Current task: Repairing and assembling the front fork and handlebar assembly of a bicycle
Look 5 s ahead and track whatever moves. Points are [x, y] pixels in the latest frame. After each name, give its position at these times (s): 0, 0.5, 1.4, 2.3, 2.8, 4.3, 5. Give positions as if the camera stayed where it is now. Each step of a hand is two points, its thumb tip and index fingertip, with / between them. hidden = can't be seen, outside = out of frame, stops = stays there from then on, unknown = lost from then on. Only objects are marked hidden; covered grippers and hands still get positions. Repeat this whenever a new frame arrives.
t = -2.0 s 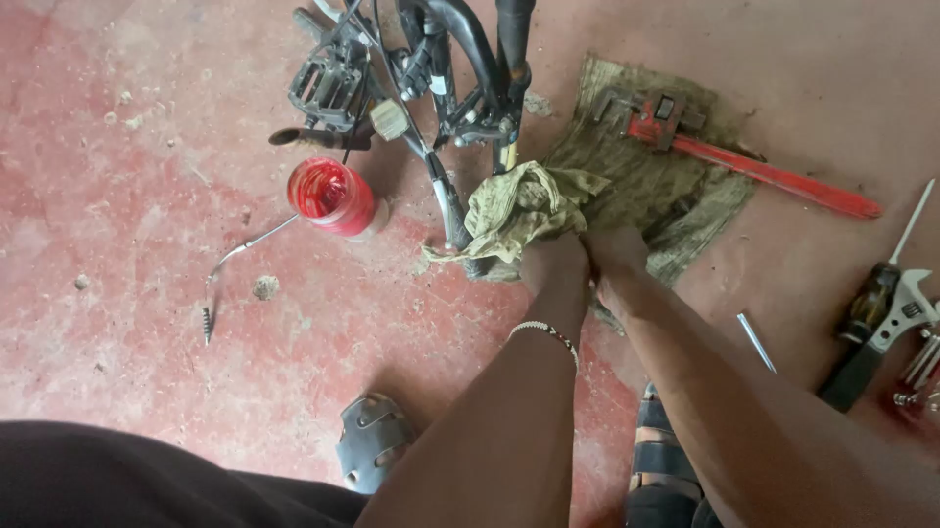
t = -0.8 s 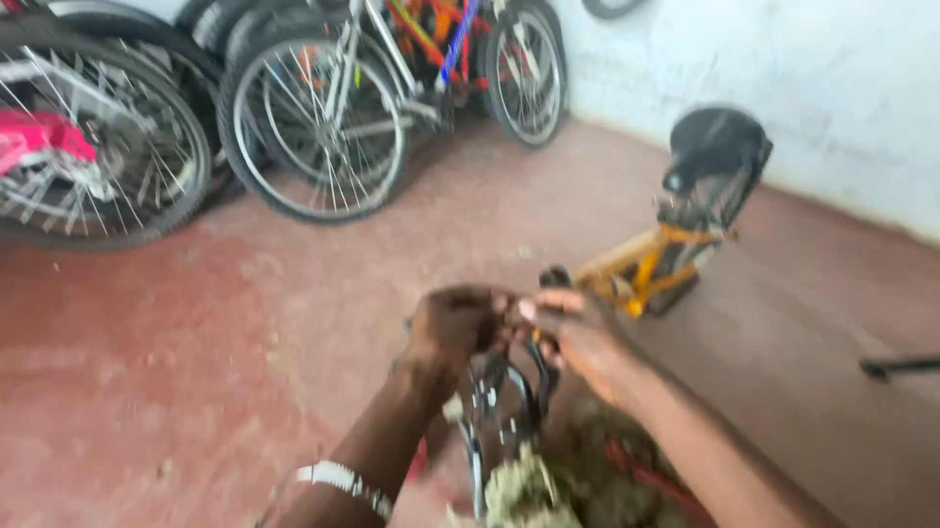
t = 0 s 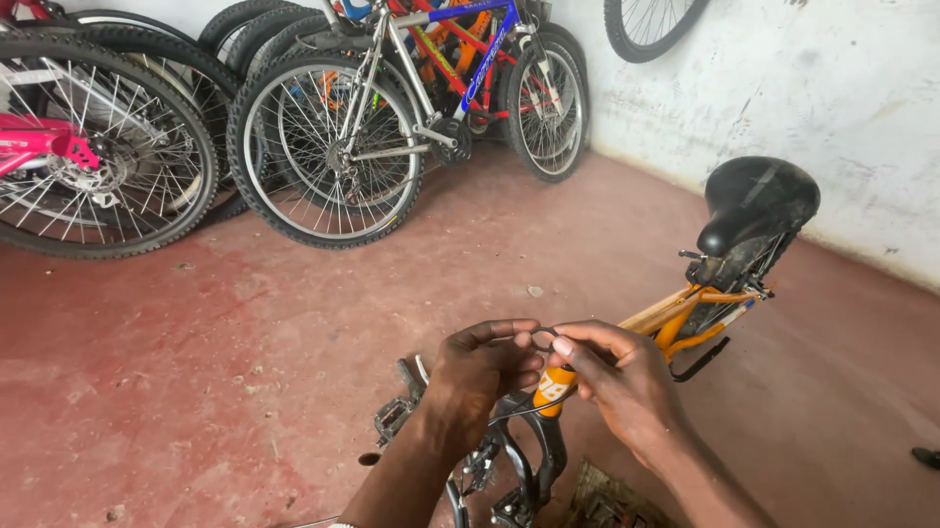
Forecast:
thin metal headset washer: [543, 340] [553, 346] [565, 346] [592, 322] [592, 334] [597, 326] [572, 341]
left hand: [523, 335]/[534, 330] [526, 350]/[534, 335] [544, 342]/[549, 342] [554, 367]/[553, 338] [571, 371]/[572, 347] [584, 334]/[585, 320] [567, 329]/[561, 320]
right hand: [564, 349]/[550, 336] [573, 377]/[568, 350] [586, 354]/[570, 338] [610, 330]/[599, 329] [613, 335]/[608, 331] [604, 328]/[607, 326] [560, 364]/[576, 329]

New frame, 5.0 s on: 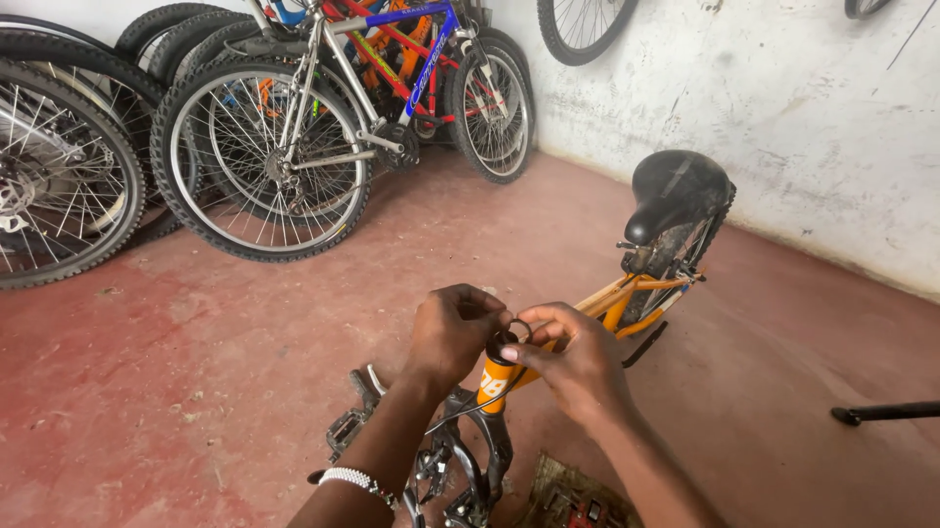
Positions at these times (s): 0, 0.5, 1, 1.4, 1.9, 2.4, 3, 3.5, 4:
black headset locknut: hidden hidden hidden hidden hidden hidden [571, 365] [524, 332] [508, 335]
left hand: [510, 320]/[504, 312] [505, 317]/[500, 315] [500, 323]/[503, 330] [498, 327]/[502, 332] [504, 322]/[500, 322] [496, 326]/[497, 325] [491, 311]/[484, 313] [527, 382]/[502, 333] [502, 392]/[502, 364]
right hand: [505, 354]/[519, 319] [499, 344]/[514, 325] [508, 351]/[512, 331] [505, 354]/[511, 332] [497, 352]/[512, 333] [498, 357]/[509, 333] [545, 350]/[545, 341] [513, 349]/[518, 311] [513, 360]/[502, 318]

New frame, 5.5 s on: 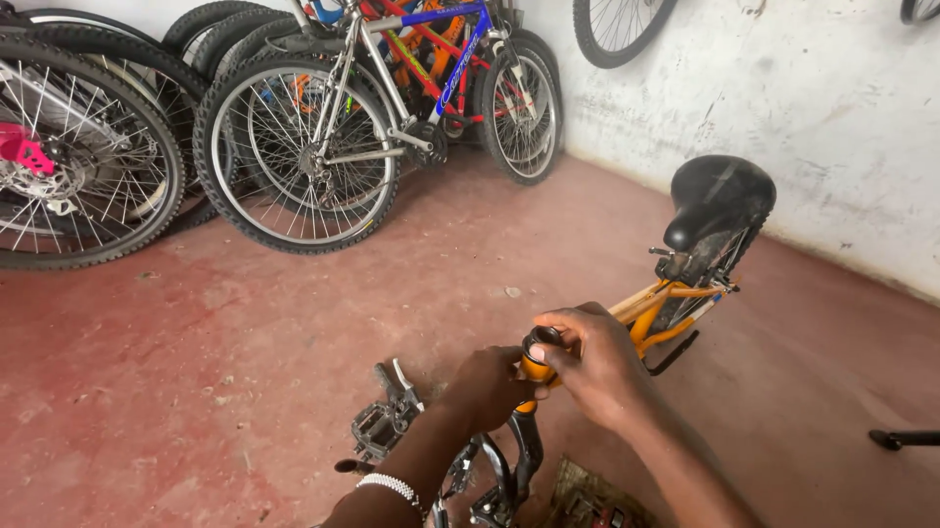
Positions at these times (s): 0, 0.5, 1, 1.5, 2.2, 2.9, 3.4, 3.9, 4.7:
right hand: [541, 356]/[537, 328] [531, 354]/[535, 330] [546, 355]/[534, 327] [541, 357]/[535, 331] [542, 356]/[532, 331] [521, 341]/[561, 343] [551, 334]/[556, 319] [597, 300]/[577, 339] [544, 349]/[551, 303]

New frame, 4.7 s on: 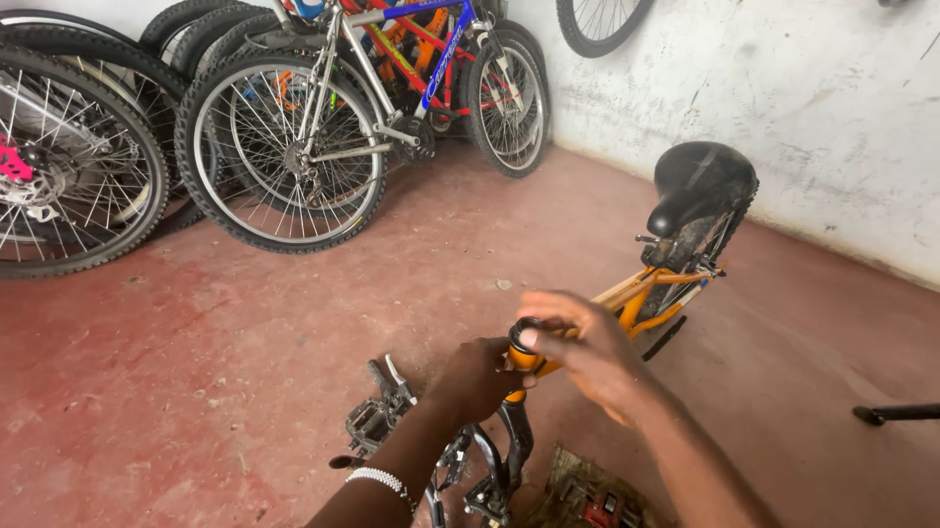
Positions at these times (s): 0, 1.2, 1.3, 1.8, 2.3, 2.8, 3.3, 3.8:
red pipe wrench: [608, 513] [608, 513] [608, 513] outside outside outside [745, 424] [706, 385]
left hand: [532, 383]/[525, 354] outside outside outside outside [561, 502]/[537, 507] [480, 345]/[476, 383] [500, 391]/[489, 403]
right hand: [527, 338]/[533, 292] [620, 500]/[636, 501] [619, 515]/[635, 493] outside/[667, 516] [665, 526]/[677, 516] [721, 457]/[736, 434] [636, 370]/[634, 346] [629, 363]/[613, 343]

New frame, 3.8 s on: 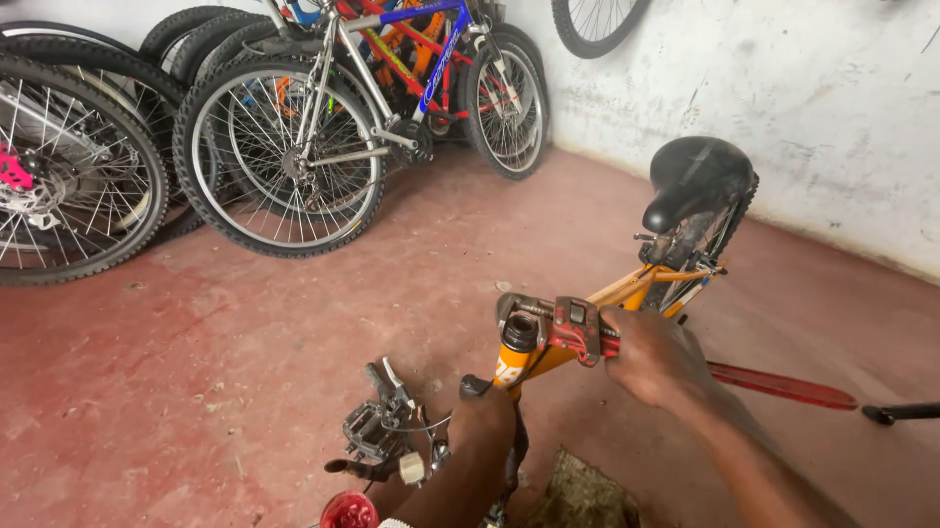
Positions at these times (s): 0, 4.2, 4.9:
red pipe wrench: [690, 367] [704, 356] [690, 395]
black headset locknut: [520, 327] [540, 328] [532, 321]
right hand: [627, 359]/[611, 340] [633, 362]/[620, 326] [631, 380]/[641, 369]

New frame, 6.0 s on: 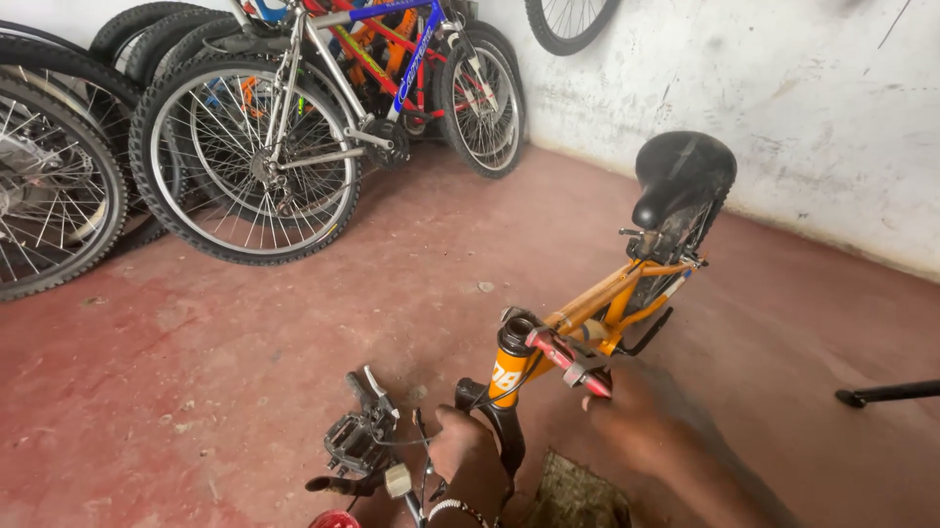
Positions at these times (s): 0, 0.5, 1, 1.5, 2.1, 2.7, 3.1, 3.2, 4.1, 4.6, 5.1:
red pipe wrench: [646, 425] [692, 425] [741, 523] outside outside stops
pale yellow-green rag: hidden hidden outside outside outside outside [511, 488] [514, 503] outside outside [571, 504]
left hand: [436, 410]/[469, 428] [459, 413]/[458, 435] [490, 513]/outside outside outside [494, 469]/[483, 461] [536, 394]/[528, 396] [554, 406]/[534, 406] [527, 401]/[527, 402] [488, 394]/[495, 405] [523, 394]/[526, 410]
right hand: [598, 407]/[603, 405] [627, 387]/[642, 373] [699, 506]/[688, 491] outside outside outside [551, 447]/[545, 411] [545, 437]/[544, 370] [536, 445]/[539, 408] [514, 492]/[525, 468] [565, 412]/[585, 408]

